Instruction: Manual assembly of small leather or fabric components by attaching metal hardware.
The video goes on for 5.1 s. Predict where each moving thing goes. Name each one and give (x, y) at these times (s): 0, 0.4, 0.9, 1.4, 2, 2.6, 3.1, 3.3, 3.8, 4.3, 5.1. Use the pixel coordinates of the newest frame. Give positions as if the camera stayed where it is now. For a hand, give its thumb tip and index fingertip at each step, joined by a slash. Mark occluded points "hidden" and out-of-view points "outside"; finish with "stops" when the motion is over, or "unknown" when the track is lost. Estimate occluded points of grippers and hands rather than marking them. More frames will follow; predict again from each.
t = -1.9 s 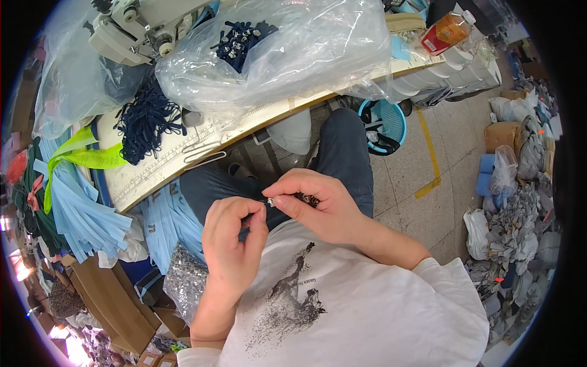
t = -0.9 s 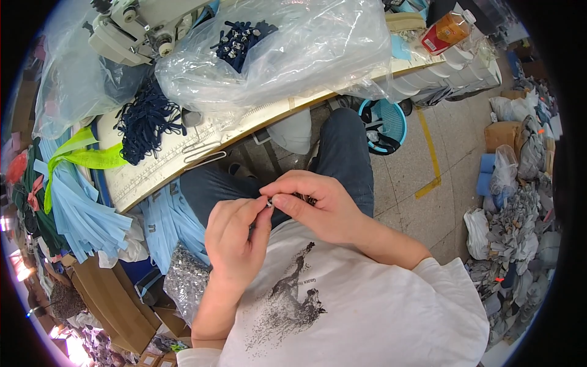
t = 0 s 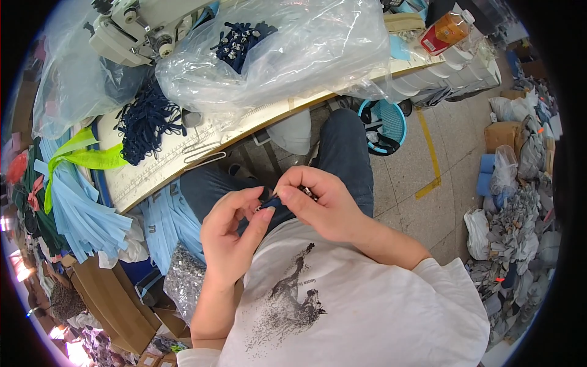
navy fabric loop: (270, 202) (271, 207) (268, 202) (280, 190) (280, 190) (279, 193) (270, 201) (276, 187) hidden hidden hidden
handful of metal zipper sliders: (308, 192) (307, 196) (309, 191) (316, 181) (318, 179) (317, 181) (312, 215) (316, 206) (313, 200) (310, 202) (315, 213)
left hand: (269, 216)/(262, 201) (270, 219)/(266, 205) (266, 216)/(257, 195) (275, 216)/(266, 193) (273, 216)/(262, 196) (272, 213)/(264, 199) (268, 230)/(257, 214) (261, 208)/(251, 192) (195, 16)/(188, 2) (163, 122)/(162, 121) (158, 170)/(160, 147)
right hand: (284, 194)/(280, 198) (281, 203)/(278, 201) (282, 199)/(277, 198) (295, 174)/(284, 178) (301, 171)/(290, 175) (298, 176)/(286, 178) (291, 182)/(279, 184) (297, 173)/(283, 178) (304, 180)/(290, 183) (300, 178)/(288, 183) (291, 186)/(273, 188)

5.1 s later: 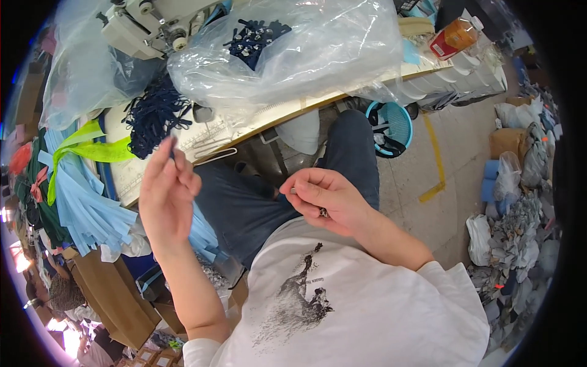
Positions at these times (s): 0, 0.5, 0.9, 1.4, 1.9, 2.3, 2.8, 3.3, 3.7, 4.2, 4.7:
navy fabric loop: (172, 150) (270, 200) (272, 201) (276, 205) (280, 201) (280, 200) (279, 198) (280, 196) (279, 197) (274, 204) (282, 200)
handful of metal zipper sliders: (323, 212) (326, 210) (312, 190) (315, 193) stops
left hand: (168, 165)/(171, 142) (263, 205)/(264, 188) (264, 203)/(267, 199) (264, 205)/(266, 203) (276, 210)/(272, 194) (271, 208)/(270, 200) (271, 203)/(267, 199) (274, 207)/(272, 199) (273, 205)/(272, 195) (280, 209)/(277, 192) (275, 211)/(271, 203)
right hand: (300, 184)/(282, 185) (304, 184)/(285, 182) (301, 194)/(283, 189) (296, 200)/(284, 199) (296, 194)/(284, 192) (297, 194)/(284, 192) (293, 198)/(281, 193) (295, 195)/(283, 191) (293, 198)/(279, 193) (292, 194)/(285, 195) (300, 180)/(297, 187)

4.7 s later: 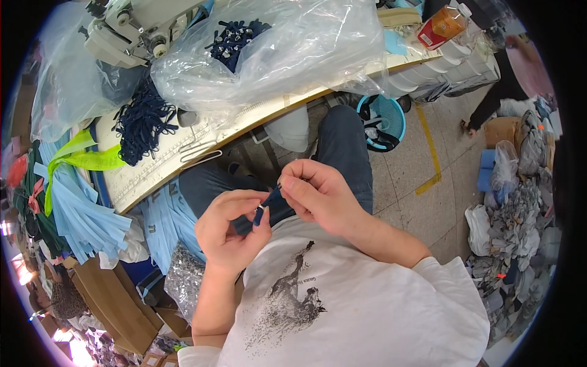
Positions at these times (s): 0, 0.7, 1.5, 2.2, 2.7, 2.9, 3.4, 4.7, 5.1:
navy fabric loop: (269, 200) (271, 196) (270, 202) (269, 197) (266, 195) (267, 199) (267, 198) (278, 186) (274, 196)
handful of metal zipper sliders: (305, 190) (306, 191) (302, 194) (307, 191) (306, 193) (308, 202) (308, 191) (315, 206) (308, 211)
left hand: (262, 211)/(257, 203) (266, 209)/(262, 195) (264, 212)/(263, 200) (267, 207)/(265, 193) (265, 207)/(263, 193) (266, 206)/(264, 193) (265, 208)/(262, 193) (270, 208)/(263, 191) (273, 227)/(266, 209)
right hand: (286, 179)/(283, 186) (282, 196)/(282, 197) (278, 201)/(272, 195) (279, 199)/(274, 191) (277, 200)/(274, 189) (277, 202)/(279, 193) (278, 197)/(277, 192) (298, 166)/(288, 175) (289, 171)/(281, 183)

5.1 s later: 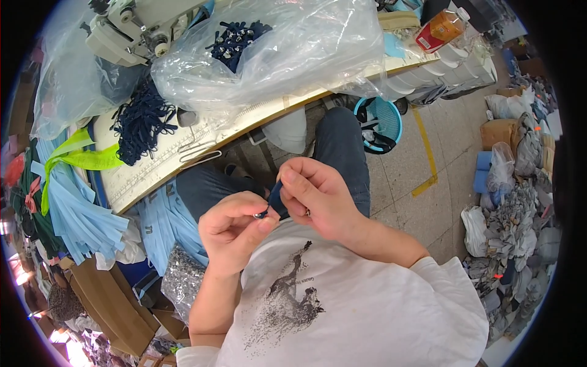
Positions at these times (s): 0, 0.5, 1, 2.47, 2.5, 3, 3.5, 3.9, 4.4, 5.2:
navy fabric loop: hidden hidden hidden hidden hidden hidden (107, 97) (226, 196) (271, 195) (271, 197)
handful of metal zipper sliders: (307, 212) (307, 213) (306, 215) (309, 212) (310, 212) (308, 206) (310, 208) (307, 209) (309, 210) (300, 185)
left hand: (273, 228)/(266, 210) (266, 205)/(263, 192) (272, 228)/(267, 214) (170, 130)/(168, 125) (170, 129)/(168, 124) (162, 114)/(161, 111) (106, 103)/(106, 91) (213, 207)/(200, 190) (266, 206)/(259, 196) (265, 208)/(262, 201)
right hand: (289, 171)/(280, 183) (297, 173)/(288, 180) (287, 176)/(278, 188) (286, 180)/(270, 196) (286, 180)/(270, 195) (287, 175)/(269, 187) (289, 179)/(274, 185) (286, 179)/(269, 188) (290, 179)/(270, 188) (283, 184)/(282, 195)

